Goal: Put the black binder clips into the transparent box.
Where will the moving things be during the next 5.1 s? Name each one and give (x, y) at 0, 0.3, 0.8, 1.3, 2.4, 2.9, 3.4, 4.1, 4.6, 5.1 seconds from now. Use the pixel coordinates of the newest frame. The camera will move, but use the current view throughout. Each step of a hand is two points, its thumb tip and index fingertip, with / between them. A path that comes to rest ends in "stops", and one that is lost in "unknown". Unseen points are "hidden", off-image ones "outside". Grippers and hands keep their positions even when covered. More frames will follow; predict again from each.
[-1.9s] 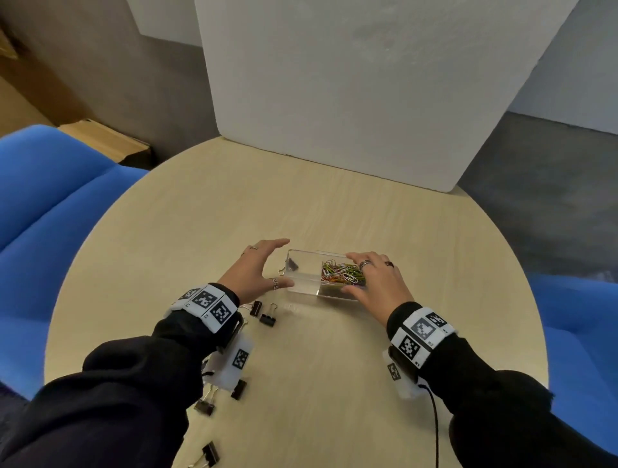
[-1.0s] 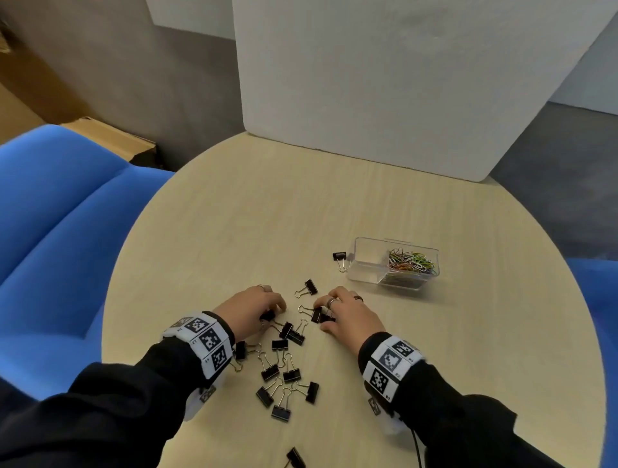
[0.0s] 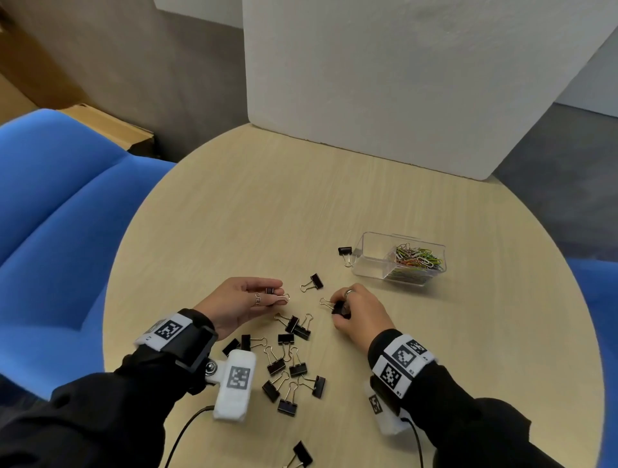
black binder clip: (339, 308) (295, 299) hidden hidden hidden hidden hidden hidden hidden hidden
black binder clip: (271, 292) (273, 298) (222, 304) hidden hidden hidden hidden hidden hidden hidden
black binder clip: (246, 343) (246, 343) (246, 343) (270, 327) (313, 298) hidden hidden hidden hidden hidden
left hand: (275, 298)/(284, 285) (261, 266)/(285, 283) (220, 282)/(234, 287) (243, 342)/(235, 338) (286, 312)/(275, 312) (360, 258)/(377, 262) (367, 246)/(388, 249) (370, 234)/(377, 236) (378, 221)/(388, 227) (383, 252)/(406, 238)
right hand: (332, 310)/(327, 296) (279, 298)/(271, 279) (246, 327)/(247, 301) (263, 332)/(264, 312) (305, 304)/(306, 285) (354, 275)/(355, 257) (406, 242)/(408, 224) (392, 259)/(399, 228) stops

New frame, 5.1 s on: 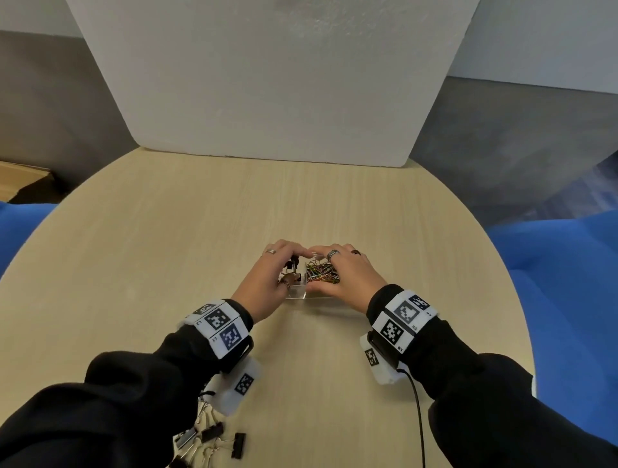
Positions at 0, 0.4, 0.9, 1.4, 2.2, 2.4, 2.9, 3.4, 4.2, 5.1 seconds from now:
black binder clip: (259, 277) (259, 277) hidden hidden (243, 347) hidden hidden hidden hidden hidden
black binder clip: (229, 319) (229, 319) (229, 319) (216, 323) hidden hidden hidden hidden hidden hidden
black binder clip: (206, 375) (206, 375) (206, 375) (206, 375) (207, 374) (208, 390) (181, 380) (159, 408) hidden hidden
black binder clip: (214, 386) (214, 386) (214, 386) (214, 386) (214, 386) (214, 386) (225, 379) (234, 391) (261, 361) hidden
black binder clip: (162, 443) (162, 443) (162, 443) (162, 443) (162, 443) (162, 443) (162, 443) (162, 443) (230, 388) hidden
black binder clip: (186, 438) (186, 438) (186, 438) (186, 438) (186, 438) (186, 438) (186, 438) (186, 438) (188, 364) hidden
left hand: (291, 275)/(312, 256) (270, 275)/(287, 249) (221, 331)/(214, 298) (220, 325)/(223, 306) (205, 375)/(216, 356) (210, 381)/(211, 372) (172, 371)/(179, 359) (188, 442)/(193, 412) (192, 349)/(197, 354) (284, 271)/(295, 269)
right hand: (302, 283)/(307, 246) (302, 283)/(310, 243) (235, 292)/(232, 271) (256, 312)/(242, 292) (229, 355)/(221, 347) (224, 377)/(217, 364) (218, 391)/(219, 373) (216, 404)/(212, 393) (240, 379)/(245, 363) (272, 301)/(259, 261)

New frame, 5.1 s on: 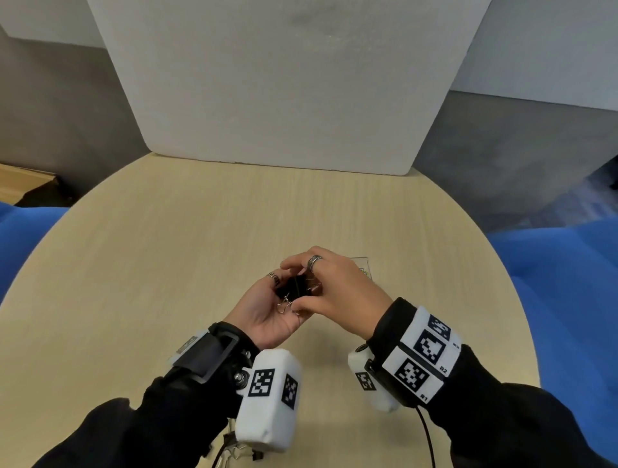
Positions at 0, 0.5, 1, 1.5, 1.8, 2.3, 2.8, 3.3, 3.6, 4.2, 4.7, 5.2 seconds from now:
left hand: (301, 271)/(312, 269) (290, 257)/(306, 256) (299, 269)/(303, 271) (292, 270)/(294, 263) (297, 266)/(301, 252) (301, 271)/(321, 263) (297, 254)/(309, 245) (290, 263)/(303, 243) (310, 265)/(326, 252) (315, 250)/(335, 239) (304, 249)/(319, 237) (324, 280)/(325, 269)
right hand: (291, 299)/(278, 261) (301, 264)/(297, 236) (325, 252)/(316, 240) (328, 253)/(322, 251) (328, 281)/(327, 283) (317, 354)/(312, 337) (318, 268)/(311, 265) (321, 274)/(327, 251) (317, 288)/(328, 249) (322, 291)/(329, 250) stops

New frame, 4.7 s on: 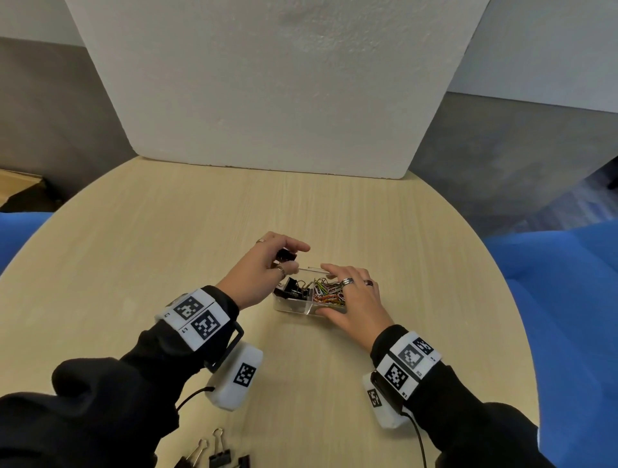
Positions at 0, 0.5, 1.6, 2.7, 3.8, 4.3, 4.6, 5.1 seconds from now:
black binder clip: (183, 463) (183, 463) (183, 463) outside hidden hidden hidden hidden
black binder clip: (243, 462) (243, 462) (243, 462) (250, 440) hidden hidden hidden hidden
left hand: (295, 261)/(310, 248) (315, 293)/(316, 281) (257, 312)/(267, 297) outside/(188, 455) (219, 371)/(245, 385) (248, 341)/(275, 349) (284, 303)/(292, 286) (292, 282)/(295, 263)
right hand: (315, 304)/(320, 261) (315, 305)/(321, 262) (294, 316)/(298, 283) (238, 455)/(235, 438) (227, 418)/(225, 388) (258, 377)/(254, 349) (315, 321)/(308, 306) (326, 306)/(315, 296)

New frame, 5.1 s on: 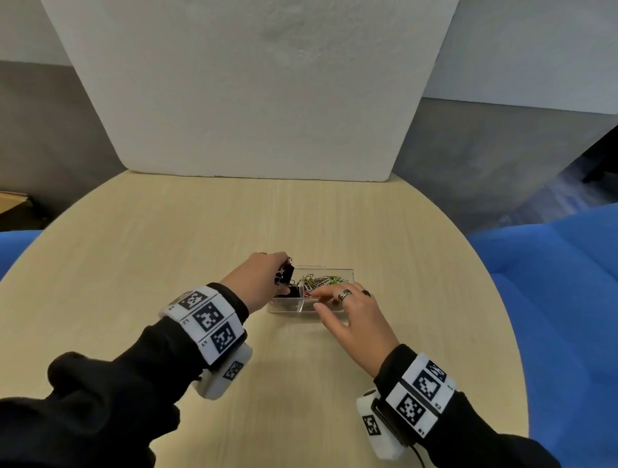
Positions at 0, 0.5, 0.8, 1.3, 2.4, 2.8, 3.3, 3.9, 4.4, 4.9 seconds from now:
black binder clip: hidden hidden hidden hidden hidden hidden hidden hidden outside (263, 445)
left hand: (285, 284)/(287, 266) (269, 274)/(280, 256) (282, 280)/(277, 264) (288, 276)/(275, 269) (268, 270)/(272, 249) (273, 271)/(282, 261) (285, 272)/(294, 257) (224, 334)/(234, 315) (248, 324)/(250, 279) (275, 319)/(273, 311)
right hand: (318, 304)/(308, 296) (304, 292)/(303, 273) (293, 295)/(292, 275) (290, 290)/(292, 281) (291, 291)/(307, 257) (302, 297)/(314, 257) (305, 297)/(316, 257) (259, 398)/(252, 386) outside (256, 456)/(251, 449)

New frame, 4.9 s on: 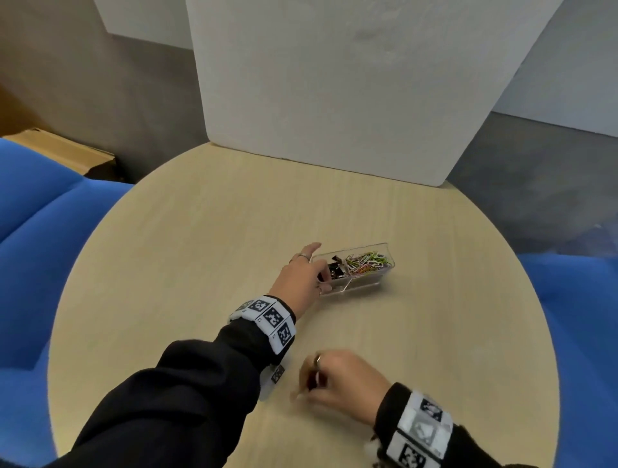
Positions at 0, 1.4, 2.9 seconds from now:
transparent plastic box: (352, 269) (312, 326) (339, 313)
black binder clip: (313, 380) (291, 326) hidden
left hand: (327, 286)/(325, 279) (287, 346)/(284, 306) (308, 326)/(319, 279)
right hand: (303, 391)/(298, 385) (290, 320)/(277, 311) (346, 325)/(353, 284)

